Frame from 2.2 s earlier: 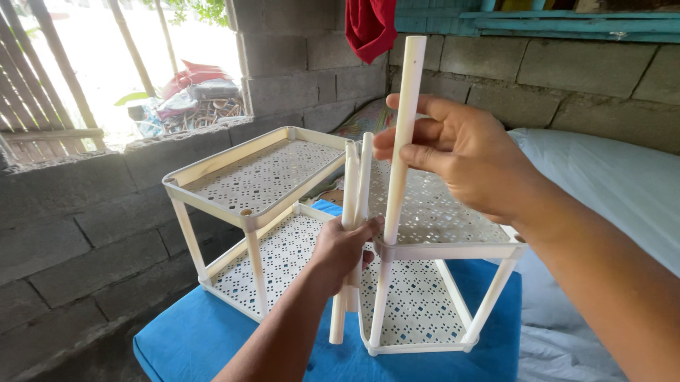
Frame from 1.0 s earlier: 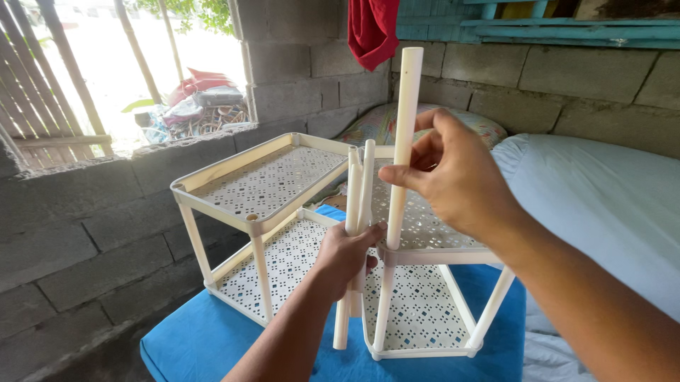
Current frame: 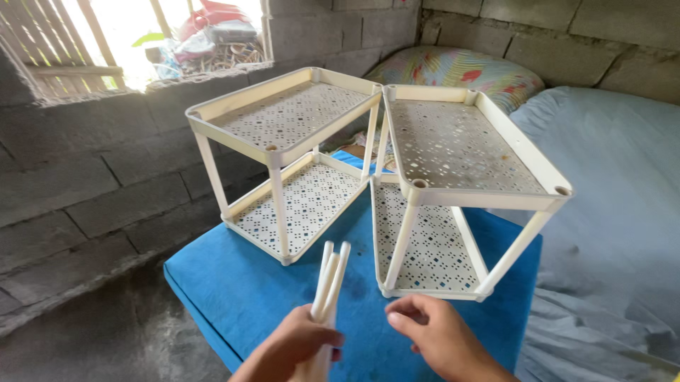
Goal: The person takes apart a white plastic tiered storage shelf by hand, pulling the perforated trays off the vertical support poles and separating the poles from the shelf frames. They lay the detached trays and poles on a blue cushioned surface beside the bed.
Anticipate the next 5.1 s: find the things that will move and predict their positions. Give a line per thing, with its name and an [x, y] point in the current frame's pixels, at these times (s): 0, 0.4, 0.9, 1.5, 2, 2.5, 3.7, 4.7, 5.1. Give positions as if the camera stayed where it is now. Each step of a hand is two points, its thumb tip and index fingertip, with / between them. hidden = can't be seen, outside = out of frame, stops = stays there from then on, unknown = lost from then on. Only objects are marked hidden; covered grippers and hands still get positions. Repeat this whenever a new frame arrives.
bunch of white plastic poles: [325, 313] [320, 278] [319, 266] [326, 199] stops
white plastic pole: [331, 302] [338, 272] [318, 280] stops
stained perforated plastic tray: [455, 143] [455, 143] [449, 150] [432, 157] [441, 81] [523, 100] [519, 152] [511, 151] [483, 144]
perforated shelf tray with upright poles: [425, 242] [425, 242] [419, 255] [393, 269] [424, 223] [486, 236] [522, 276] [509, 300] [513, 277]
white plastic pole: [401, 246] [401, 246] [372, 243] [334, 223] [362, 167] [383, 174] hidden hidden [330, 224]
left hand: [343, 336]/[331, 321] [337, 272]/[315, 248] [334, 289]/[310, 262] [342, 236]/[328, 229] [415, 153]/[417, 176] [472, 104]/[463, 148] [392, 173]/[393, 194] [383, 168]/[387, 193] [379, 163]/[381, 188]
right hand: [391, 315]/[391, 317] [493, 297]/[499, 291] [495, 259]/[506, 261] [420, 306]/[427, 297] [472, 260]/[467, 267] [463, 178]/[492, 186] [437, 250]/[438, 247] [436, 240]/[439, 245] [440, 253]/[459, 225]

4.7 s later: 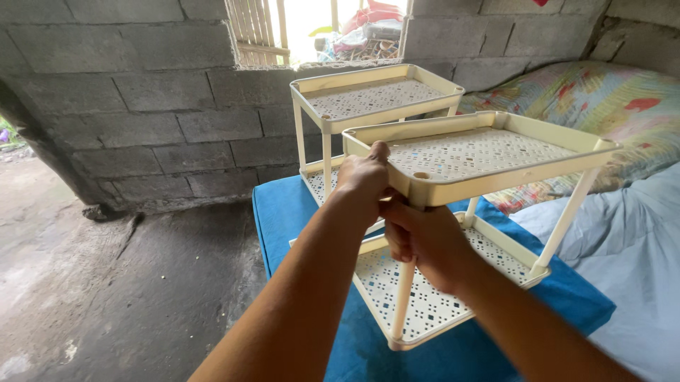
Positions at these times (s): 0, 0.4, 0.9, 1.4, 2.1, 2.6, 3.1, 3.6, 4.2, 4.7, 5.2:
stained perforated plastic tray: [478, 154] [450, 141] [447, 150] [442, 164] [373, 214] [387, 207] [373, 205] [323, 228] [337, 221] [336, 196] [329, 184]
perforated shelf tray with upright poles: [441, 284] [450, 266] [441, 275] [410, 285] [357, 315] [377, 327] [399, 378] outside outside [404, 377] [399, 365]
white plastic pole: hidden [330, 177] [322, 208] [314, 239] hidden hidden [246, 302] [224, 377] [244, 354] [245, 320] [243, 304]
left hand: [386, 149]/[390, 172] [379, 142]/[384, 165] [367, 146]/[376, 165] [333, 157]/[345, 183] [223, 217]/[249, 220] [201, 200]/[214, 220] [210, 207]/[226, 238] [169, 237]/[183, 248] [194, 226]/[205, 233] [178, 211]/[194, 214] [185, 204]/[193, 211]
right hand: [378, 201]/[383, 208] [373, 209]/[402, 197] [363, 219]/[377, 208] [369, 249]/[358, 241] [490, 249]/[490, 243] [503, 232]/[520, 228] [507, 205]/[523, 223] [468, 217]/[469, 237] [490, 202]/[472, 227] [473, 173]/[455, 205] [463, 173]/[470, 185]

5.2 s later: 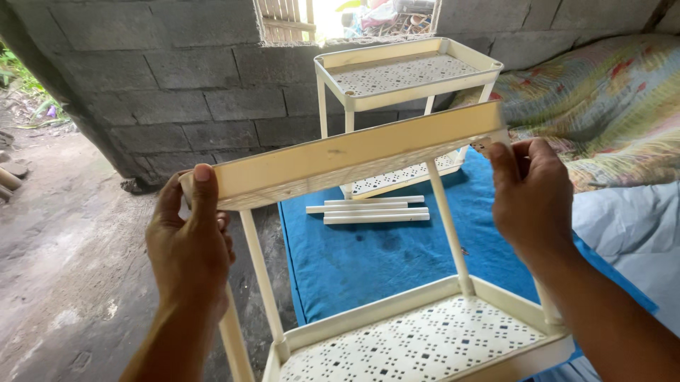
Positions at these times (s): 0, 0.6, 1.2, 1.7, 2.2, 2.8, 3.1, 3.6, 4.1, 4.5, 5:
stained perforated plastic tray: [351, 159] [394, 141] [425, 160] [434, 170] [446, 162] [534, 183] [542, 191] [543, 171] [556, 170] [625, 136] [655, 181]
perforated shelf tray with upright poles: [414, 345] [403, 288] [395, 300] [388, 304] [416, 291] [382, 317] [383, 319] [380, 297] [410, 300] [463, 291] [430, 320]
white plastic pole: [261, 274] [286, 229] hidden hidden [315, 244] [355, 216] [350, 218] [341, 203] [377, 203] [633, 287] [615, 279]
left hand: [206, 172]/[215, 181] [217, 183]/[237, 161] [289, 220]/[322, 233] [295, 223]/[333, 238] [321, 172]/[338, 184] [454, 132]/[435, 173] [449, 128]/[422, 179] [452, 91]/[431, 144] [439, 113]/[470, 172] [457, 166]/[434, 141] [426, 117]/[428, 138]
right hand: [496, 152]/[502, 165] [571, 143]/[546, 146] [322, 216]/[330, 184] [289, 219]/[309, 215] [479, 237]/[453, 224] [502, 137]/[493, 149] [459, 125]/[448, 125] [457, 97]/[449, 95] [488, 105]/[477, 96] outside outside

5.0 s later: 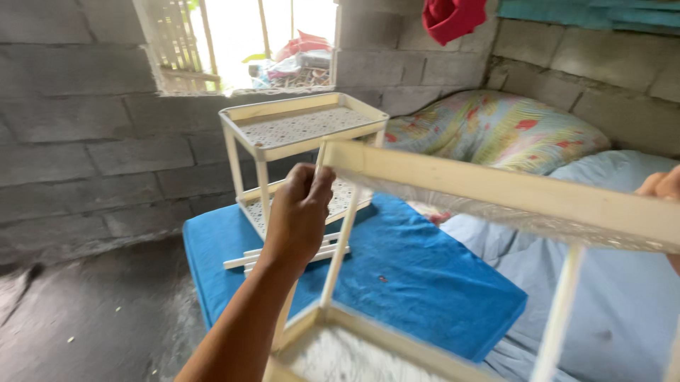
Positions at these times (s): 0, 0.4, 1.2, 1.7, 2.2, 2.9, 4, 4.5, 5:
stained perforated plastic tray: [499, 202] [371, 144] [353, 150] [401, 150] [445, 165] [469, 160] [292, 220] [348, 239] [354, 233]
perforated shelf tray with upright poles: [361, 355] [311, 335] [313, 318] [335, 326] [383, 321] [378, 337] [291, 325] [345, 347] [359, 344]
white plastic pole: [474, 292] [432, 298] [421, 282] [407, 237] [426, 231] [418, 240] [415, 288] [455, 358] [451, 367]
left hand: [329, 166]/[334, 184] [334, 146]/[339, 165] [364, 178]/[356, 205] [293, 158]/[309, 176] [382, 148]/[396, 177] [411, 197]/[357, 152] [207, 304]/[185, 328] [293, 246]/[291, 261] [277, 249]/[288, 263]
right hand: [633, 201]/[625, 202] [397, 127]/[383, 125] [347, 138]/[340, 139] [489, 116]/[460, 122] [385, 138]/[387, 132] [401, 106]/[401, 100] [431, 193]/[417, 219] [481, 255]/[454, 255] [421, 256]/[414, 243]

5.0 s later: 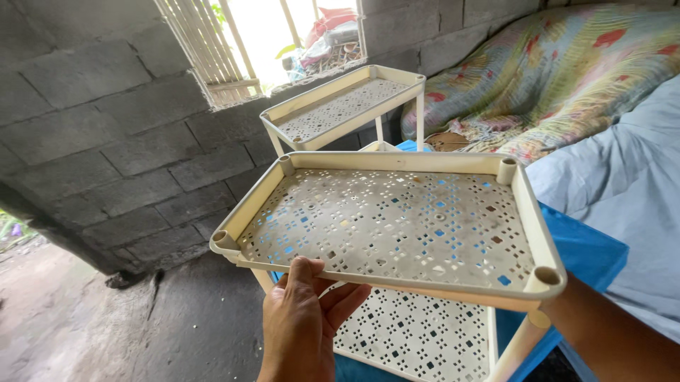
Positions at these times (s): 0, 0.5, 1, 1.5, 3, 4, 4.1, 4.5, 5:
stained perforated plastic tray: [388, 223] [357, 178] [443, 134] [609, 224] [498, 217] stops
perforated shelf tray with upright poles: [414, 329] [404, 328] [392, 325] [392, 325] [335, 300] [366, 267] stops
white plastic pole: [518, 348] [480, 337] [494, 360] [494, 360] [420, 257] [455, 203] [455, 205] [453, 203] [446, 200]
left hand: [310, 252]/[325, 263] [307, 281]/[329, 278] [360, 182]/[373, 179] [379, 294]/[379, 290] [363, 334]/[366, 331] [359, 331]/[357, 318] [358, 328]/[357, 317] [363, 321]/[353, 315] [362, 332]/[362, 317]
right hand: [475, 230]/[468, 216] [486, 200]/[484, 185] [600, 178]/[578, 156] [653, 275]/[671, 272] [413, 195]/[417, 189] [464, 160]/[495, 158] [467, 161]/[494, 158] [462, 165]/[481, 158] [461, 164]/[488, 152]

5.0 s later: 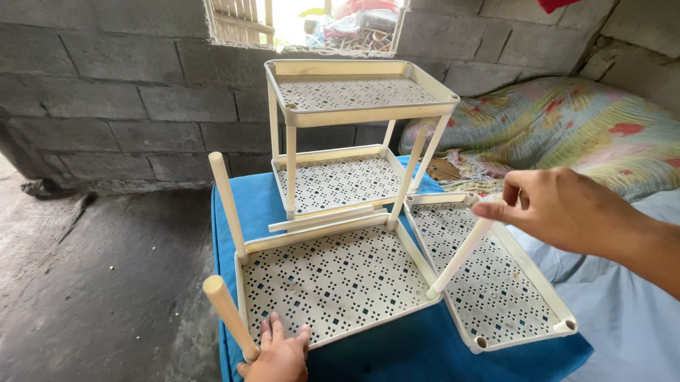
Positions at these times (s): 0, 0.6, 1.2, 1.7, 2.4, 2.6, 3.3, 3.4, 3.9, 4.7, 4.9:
perforated shelf tray with upright poles: [331, 281] [332, 284] [330, 281] [330, 281] [331, 282] [331, 282] [331, 282] [330, 281] [313, 291] stops
white plastic pole: [463, 249] [458, 251] [456, 251] [456, 250] [456, 254] [461, 248] [500, 216] [495, 241] [349, 223] stops
left hand: [303, 350]/[308, 331] [305, 355]/[310, 330] [306, 347]/[311, 330] [305, 347]/[309, 330] [305, 350]/[309, 330] [305, 346]/[310, 329] [308, 358]/[308, 331] [303, 350]/[308, 329] [271, 351]/[270, 337] [312, 361]/[303, 308] [312, 359]/[303, 309]
right hand: [488, 212]/[519, 208] [475, 205]/[487, 201] [471, 204]/[481, 195] [476, 213]/[495, 197] [456, 214]/[472, 204] [471, 213]/[484, 204] [549, 204]/[559, 200] [541, 250]/[550, 247] [438, 160]/[456, 185] [417, 161]/[436, 149] [414, 161]/[434, 154]

